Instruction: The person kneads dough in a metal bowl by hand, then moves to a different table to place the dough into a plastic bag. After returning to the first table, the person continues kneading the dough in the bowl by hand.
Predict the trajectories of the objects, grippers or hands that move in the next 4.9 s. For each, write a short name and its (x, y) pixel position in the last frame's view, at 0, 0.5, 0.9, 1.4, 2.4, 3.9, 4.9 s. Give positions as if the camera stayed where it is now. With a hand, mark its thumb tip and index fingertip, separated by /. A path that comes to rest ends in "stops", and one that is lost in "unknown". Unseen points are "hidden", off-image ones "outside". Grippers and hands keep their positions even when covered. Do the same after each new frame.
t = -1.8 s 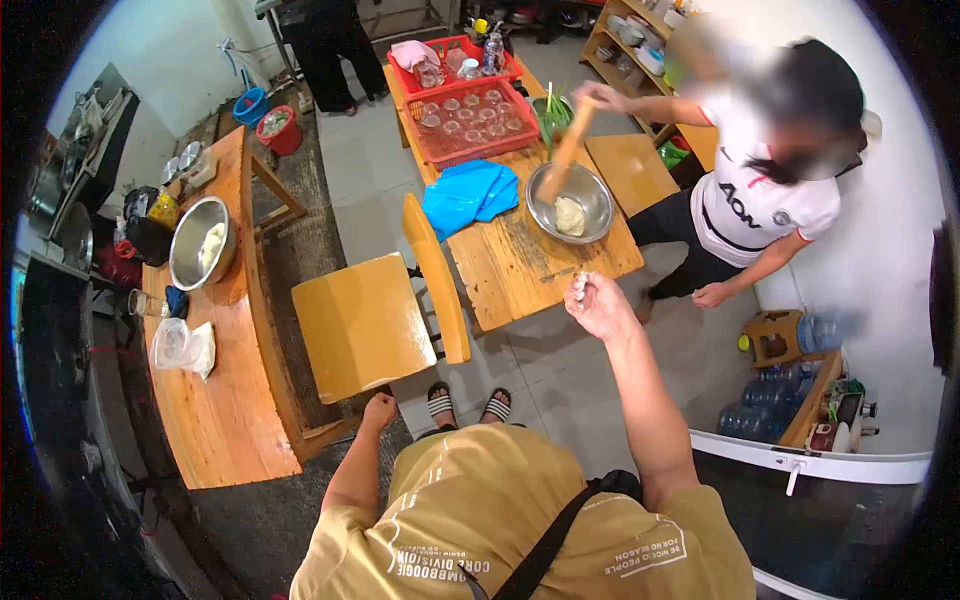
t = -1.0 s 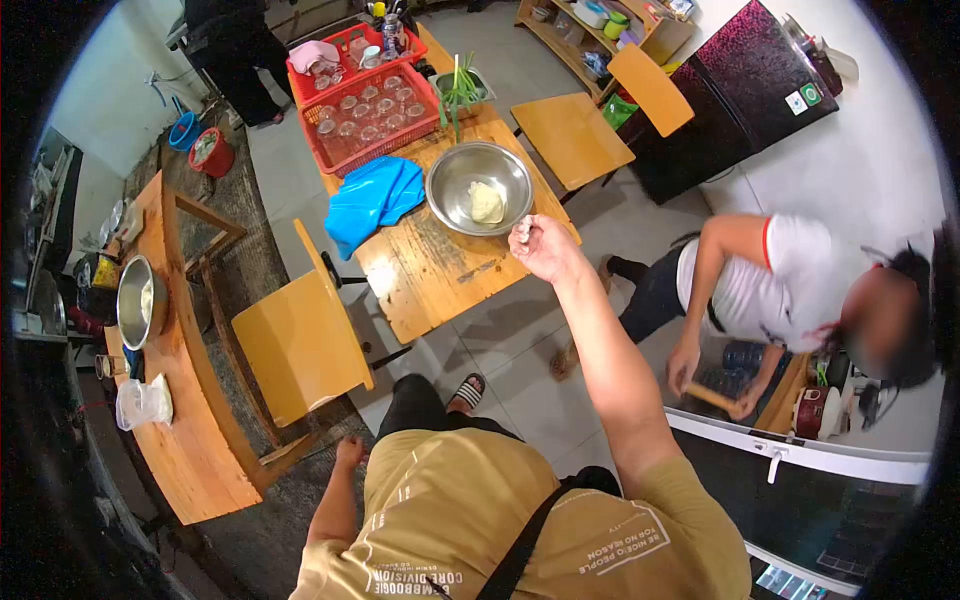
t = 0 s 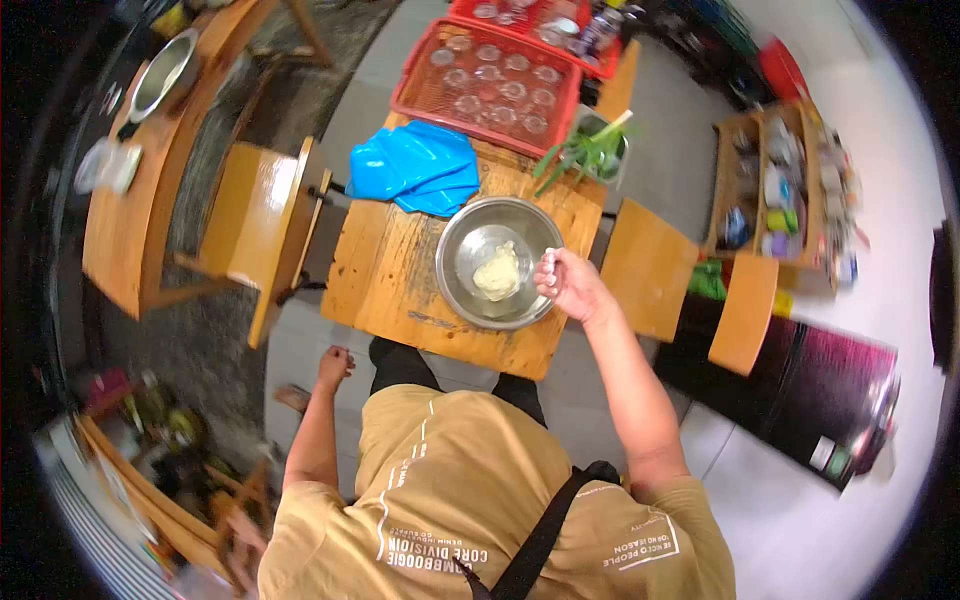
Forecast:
stainless steel mixing bowl: (499, 262) (499, 262) (499, 262) (499, 262) (514, 277) (522, 274) (525, 274)
lump of pale dough: (498, 274) (498, 274) (498, 274) (498, 274) (498, 274) (520, 285) (505, 281)
left hand: (346, 344)/(350, 349) (456, 426)/(460, 426) (473, 453)/(477, 451) (489, 384)/(486, 377) (511, 329)/(515, 327) (520, 325)/(526, 328) (521, 325)/(527, 329)
right hand: (550, 248)/(552, 257) (516, 244)/(527, 252) (502, 268)/(487, 264) (488, 246)/(479, 254) (515, 260)/(506, 263) (546, 297)/(515, 302) (521, 294)/(499, 291)

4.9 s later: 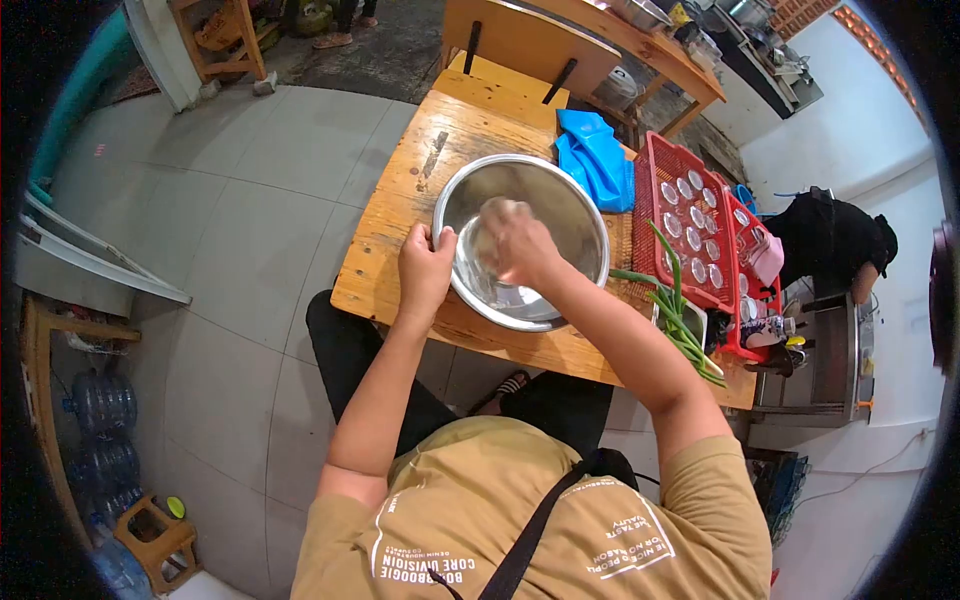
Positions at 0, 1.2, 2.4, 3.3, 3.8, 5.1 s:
lump of pale dough: (492, 240) (510, 235) (539, 210) (508, 246) (480, 235) (504, 227)
left hand: (451, 225)/(439, 246) (455, 228)/(446, 248) (455, 224)/(445, 244) (455, 210)/(448, 194) (450, 206)/(443, 189) (460, 207)/(455, 195)
right hand: (486, 246)/(489, 213) (519, 259)/(500, 217) (548, 271)/(548, 241) (517, 304)/(524, 271) (491, 257)/(487, 216) (496, 254)/(530, 200)

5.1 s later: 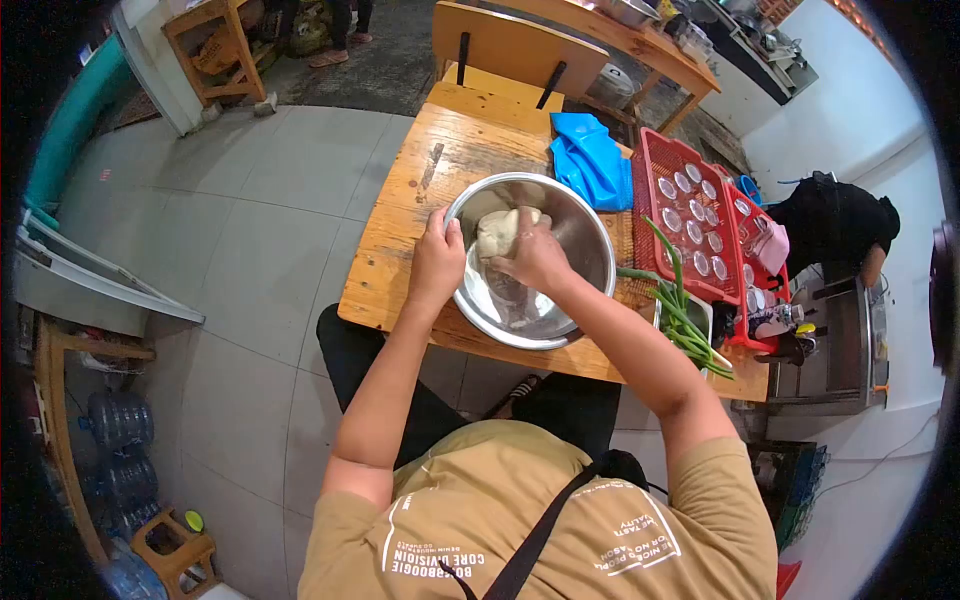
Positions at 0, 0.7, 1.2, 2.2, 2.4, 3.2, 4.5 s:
stainless steel mixing bowl: (530, 259) (534, 257) (535, 261) (525, 265) (524, 267) (531, 281) (528, 293)
lump of pale dough: (504, 232) (480, 276) (525, 221) (504, 243) (521, 262) (533, 254) (491, 316)
left hand: (455, 215)/(450, 204) (453, 213)/(449, 203) (456, 209)/(451, 200) (459, 211)/(460, 200) (458, 215)/(459, 204) (459, 224)/(458, 213) (453, 191)/(451, 192)
right hand: (495, 259)/(526, 204) (478, 299)/(464, 255) (514, 212)/(538, 196) (496, 232)/(506, 210) (536, 274)/(533, 228) (531, 241)/(548, 232) (508, 301)/(504, 245)

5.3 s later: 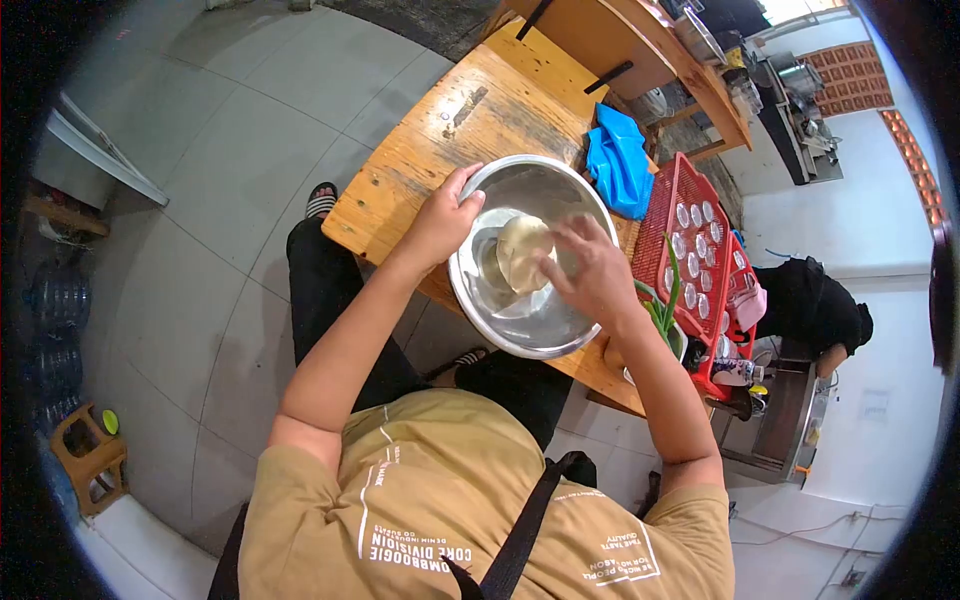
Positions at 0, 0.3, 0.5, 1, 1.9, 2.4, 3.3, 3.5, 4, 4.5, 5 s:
stainless steel mixing bowl: (533, 256) (533, 253) (533, 253) (534, 255) (538, 251) (542, 242) (546, 239) (543, 240) (543, 247) (569, 259) (553, 265)
lump of pale dough: (523, 252) (497, 241) (501, 230) (516, 265) (536, 208) (486, 218) (518, 239) (548, 228) (501, 267) (520, 278) (510, 288)
left hand: (484, 187)/(485, 165) (482, 191)/(483, 168) (482, 190)/(482, 167) (484, 182)/(485, 162) (484, 182)/(485, 163) (480, 181)/(476, 157) (482, 174)/(477, 150) (477, 174)/(475, 152) (481, 182)/(478, 160) (524, 202)/(530, 160) (483, 202)/(481, 172)
right hand: (541, 259)/(552, 209) (481, 264)/(482, 220) (478, 219)/(498, 207) (538, 296)/(534, 260) (526, 229)/(550, 197) (473, 234)/(492, 185) (510, 245)/(522, 214) (538, 220)/(555, 192) (500, 287)/(503, 237) (522, 294)/(516, 254) (512, 302)/(507, 262)

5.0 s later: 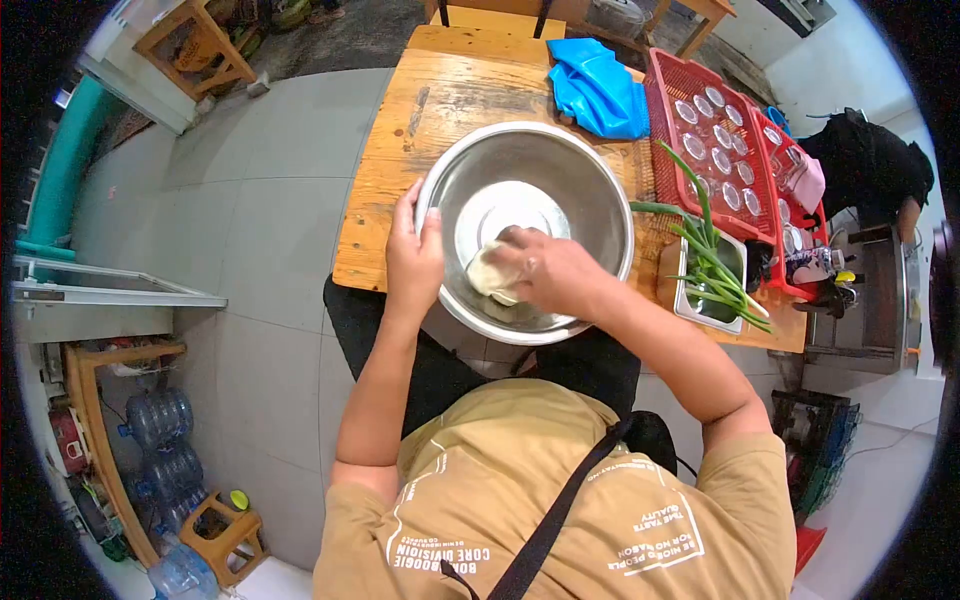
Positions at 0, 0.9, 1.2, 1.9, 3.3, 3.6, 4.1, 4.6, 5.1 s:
stainless steel mixing bowl: (523, 232) (507, 224) (505, 224) (502, 221) (522, 213) (505, 222) (520, 212) (511, 200) (519, 200)
lump of pale dough: (497, 271) (485, 226) (496, 226) (480, 246) (518, 251) (503, 180) (478, 196) (523, 194) (501, 206)
left hand: (433, 203)/(422, 176) (416, 195)/(410, 172) (414, 196)/(407, 174) (419, 195)/(415, 172) (435, 181)/(431, 160) (422, 217)/(410, 195) (438, 197)/(430, 179) (434, 212)/(431, 198) (435, 183)/(435, 172)
right hand: (509, 282)/(485, 247) (468, 216)/(477, 201) (493, 181)/(504, 159) (476, 273)/(465, 219) (489, 230)/(517, 221) (504, 155)/(525, 146) (475, 214)/(469, 167) (533, 190)/(528, 147) (483, 203)/(513, 175)

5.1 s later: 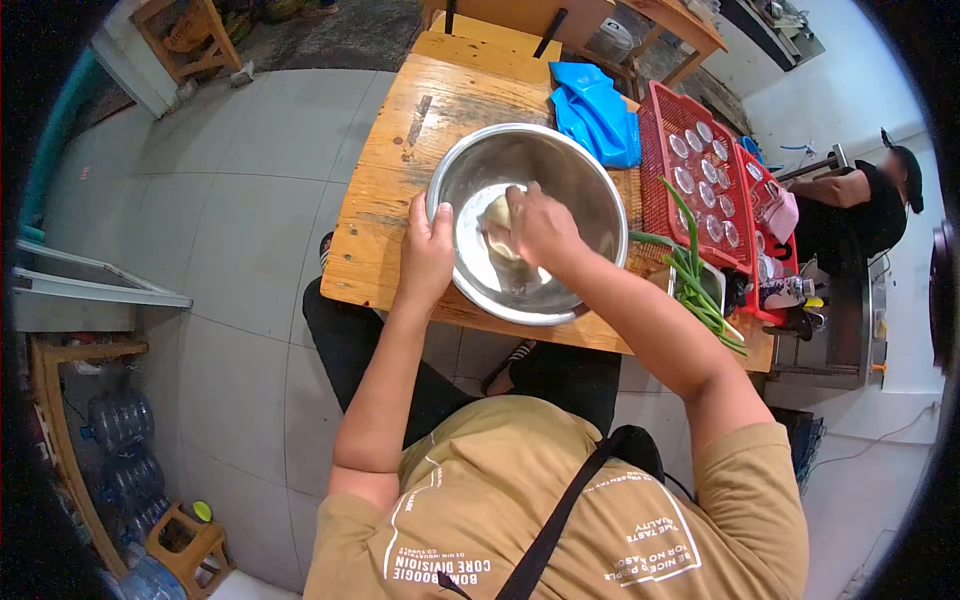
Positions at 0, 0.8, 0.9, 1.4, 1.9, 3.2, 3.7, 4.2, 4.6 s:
stainless steel mixing bowl: (526, 223) (531, 225) (534, 225) (534, 222) (535, 226) (534, 228) (536, 227) (555, 243) (557, 246)
lump of pale dough: (502, 226) (506, 246) (508, 249) (491, 226) (516, 223) (514, 225) (519, 200) (522, 248) (512, 261)
left hand: (444, 200)/(441, 187) (453, 222)/(443, 207) (458, 221)/(448, 206) (459, 223)/(446, 207) (456, 217)/(448, 203) (452, 217)/(438, 202) (455, 218)/(445, 206) (475, 223)/(462, 208) (477, 224)/(464, 206)
right hand: (486, 223)/(515, 196) (527, 271)/(511, 221) (513, 247)/(521, 184) (483, 216)/(499, 197) (543, 248)/(546, 209) (523, 222)/(557, 166) (522, 200)/(527, 181) (527, 254)/(536, 205) (505, 272)/(495, 219)

